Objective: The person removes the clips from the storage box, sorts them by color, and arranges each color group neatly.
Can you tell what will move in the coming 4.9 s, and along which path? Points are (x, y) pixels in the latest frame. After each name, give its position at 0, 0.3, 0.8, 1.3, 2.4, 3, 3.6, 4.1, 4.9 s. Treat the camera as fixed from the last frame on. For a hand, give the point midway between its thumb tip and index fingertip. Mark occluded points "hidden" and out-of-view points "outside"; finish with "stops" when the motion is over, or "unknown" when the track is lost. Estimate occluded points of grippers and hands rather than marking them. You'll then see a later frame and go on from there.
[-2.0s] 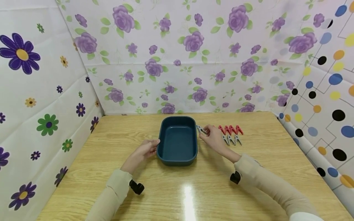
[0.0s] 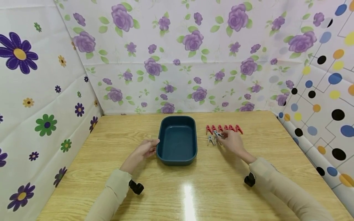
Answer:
light gray-blue clip: (218, 134) (222, 133) (227, 132) (234, 130) (240, 131) (243, 133) (242, 137) stops
right hand: (216, 136) (219, 135) (224, 134) (230, 132) (236, 133) (239, 135) (240, 139) (242, 141) (244, 142)

